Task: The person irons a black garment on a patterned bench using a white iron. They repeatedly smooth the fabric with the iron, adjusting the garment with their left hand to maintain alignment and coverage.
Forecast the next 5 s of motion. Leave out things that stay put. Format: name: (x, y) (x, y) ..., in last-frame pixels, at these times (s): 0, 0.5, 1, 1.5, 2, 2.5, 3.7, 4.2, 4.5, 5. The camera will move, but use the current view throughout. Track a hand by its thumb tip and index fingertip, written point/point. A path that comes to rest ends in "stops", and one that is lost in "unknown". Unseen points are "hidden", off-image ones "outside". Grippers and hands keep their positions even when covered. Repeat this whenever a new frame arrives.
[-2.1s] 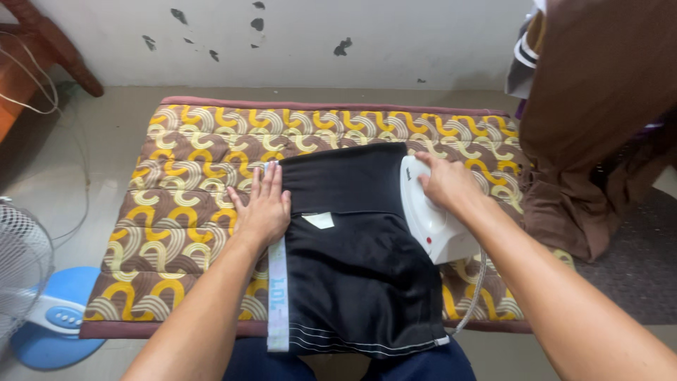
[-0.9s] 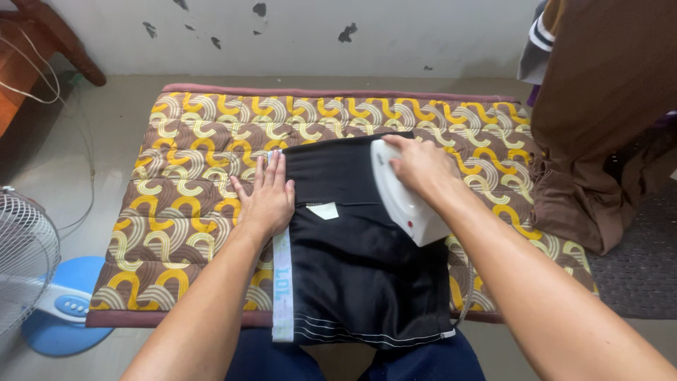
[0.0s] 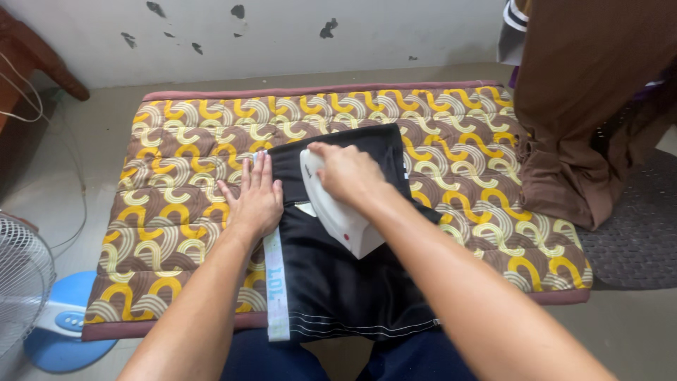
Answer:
white iron: (338, 205) (427, 186) (400, 185) (372, 194) (428, 208) (438, 225) (459, 219) (374, 255) (447, 233) (477, 216)
black shorts with pale waistband: (341, 248) (350, 235) (346, 236) (346, 238) (345, 234) (335, 221) (342, 219) (329, 222) (339, 217) (352, 204)
left hand: (277, 183)/(265, 155) (277, 184)/(264, 156) (276, 183)/(263, 156) (276, 184)/(264, 158) (276, 183)/(264, 156) (270, 162)/(257, 138) (307, 273)/(292, 203) (301, 286)/(284, 200) (300, 285)/(284, 198) (419, 277)/(417, 227)
right hand: (321, 172)/(314, 143) (413, 152)/(411, 124) (388, 152)/(380, 121) (355, 157)/(351, 132) (411, 174)/(411, 144) (420, 189)/(414, 153) (431, 191)/(425, 157) (358, 221)/(352, 188) (434, 200)/(437, 170) (467, 184)/(468, 148)

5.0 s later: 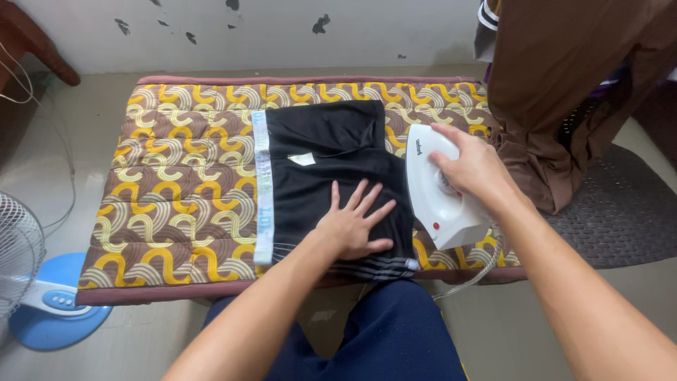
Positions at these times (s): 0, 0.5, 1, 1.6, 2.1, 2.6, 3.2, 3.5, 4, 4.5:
white iron: (442, 188) (388, 208) (427, 231) (318, 224) (426, 238) (415, 191) (453, 254) (384, 244) (426, 255) (419, 201)
left hand: (391, 246)/(391, 202) (309, 252)/(290, 178) (285, 264)/(270, 183) (276, 250)/(267, 176) stops
right hand: (433, 159)/(436, 128) (371, 177)/(368, 146) (411, 200)/(411, 169) (300, 195)/(293, 170) (413, 206)/(417, 176) (403, 159)/(406, 132) (434, 220)/(430, 188) (368, 216)/(361, 183) (411, 223)/(412, 192) (408, 169)/(412, 141)

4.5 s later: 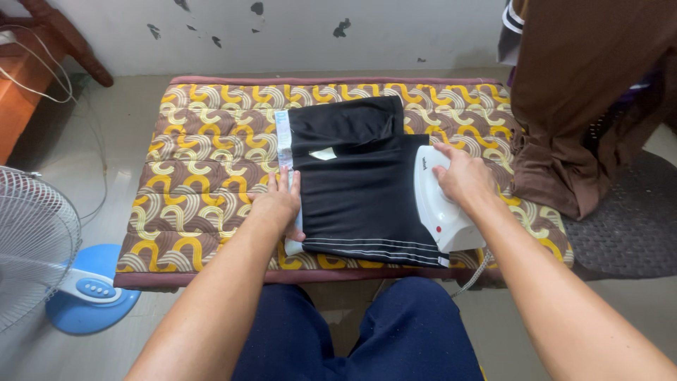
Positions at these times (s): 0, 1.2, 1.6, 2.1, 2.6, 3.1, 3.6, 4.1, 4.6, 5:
white iron: (444, 201) (443, 211) (439, 192) (454, 236) (417, 199) (423, 207) (425, 210) (421, 196) (429, 238) (418, 192)
right hand: (434, 169)/(438, 142) (431, 178)/(434, 150) (429, 162)/(433, 136) (439, 204)/(434, 173) (403, 169)/(405, 141) (409, 175)/(409, 146) (411, 180)/(413, 151) (406, 161)/(408, 132) (412, 207)/(410, 177) (405, 162)/(407, 135)

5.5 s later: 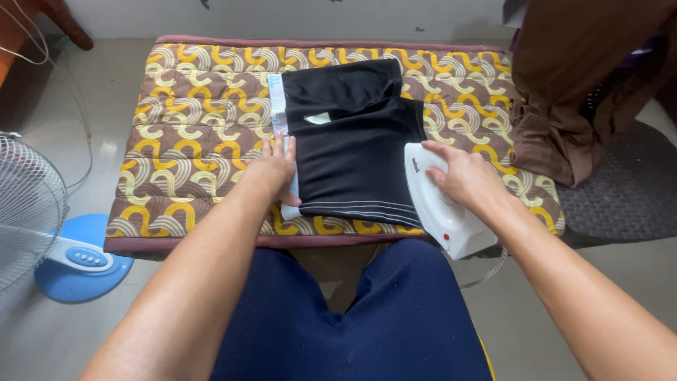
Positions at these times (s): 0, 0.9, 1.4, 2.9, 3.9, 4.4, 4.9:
white iron: (444, 202) (361, 177) (458, 192) (460, 193) (373, 175) (454, 187) (356, 177)
black shorts with pale waistband: (349, 143) (352, 130) (352, 141) (353, 141) (343, 135) (352, 144) (351, 122)
right hand: (428, 172)/(426, 141) (348, 147)/(344, 119) (444, 158)/(446, 130) (451, 161)/(453, 132) (357, 143)/(352, 116) (446, 155)/(448, 127) (335, 148)/(331, 120)

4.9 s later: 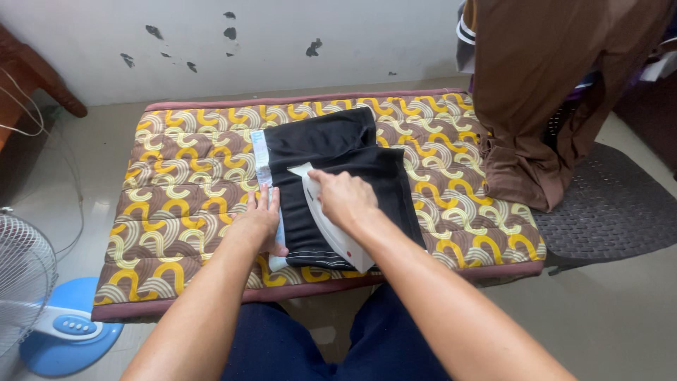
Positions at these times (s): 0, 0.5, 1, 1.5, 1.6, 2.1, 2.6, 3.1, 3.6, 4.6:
white iron: (336, 222) (436, 225) (378, 220) (444, 241) (476, 261) (488, 256) (352, 177) (389, 182) (449, 176) (369, 184)
black shorts with pale waistband: (330, 169) (336, 190) (328, 187) (340, 190) (341, 195) (338, 195) (327, 238) (319, 227) (326, 223) (326, 225)
left hand: (285, 258)/(275, 187) (283, 258)/(273, 186) (283, 258)/(273, 186) (291, 248)/(278, 176) (299, 224)/(273, 167) (379, 236)/(369, 200) (282, 185)/(269, 163) (271, 179)/(259, 155) (360, 184)/(360, 175) (296, 212)/(276, 162)
right hand: (314, 196)/(309, 170) (421, 196)/(420, 169) (362, 194)/(356, 164) (429, 212)/(424, 182) (459, 231)/(451, 200) (467, 225)/(463, 194) (333, 145)/(329, 115) (376, 153)/(372, 132) (437, 148)/(437, 120) (350, 153)/(347, 135)

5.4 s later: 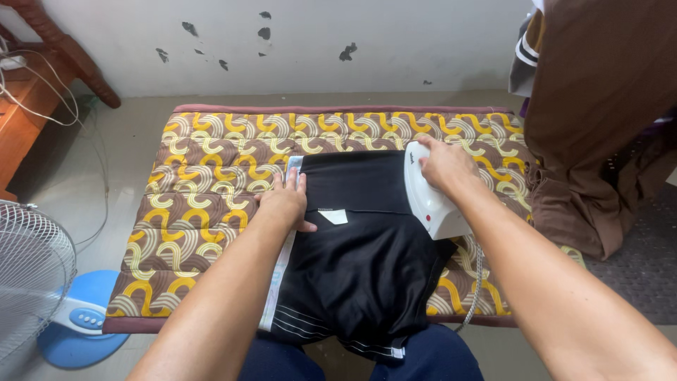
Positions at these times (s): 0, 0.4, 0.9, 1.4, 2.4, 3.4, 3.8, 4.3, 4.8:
white iron: (435, 193) (452, 227) (457, 193) (471, 228) (424, 192) (428, 189) (445, 224) (436, 198) (434, 209)
right hand: (421, 160)/(422, 137) (439, 196)/(440, 170) (442, 159)/(444, 137) (450, 191)/(444, 166) (411, 161)/(414, 137) (415, 157)/(418, 133) (432, 190)/(435, 163) (424, 166)/(428, 141) (420, 176)/(426, 150)

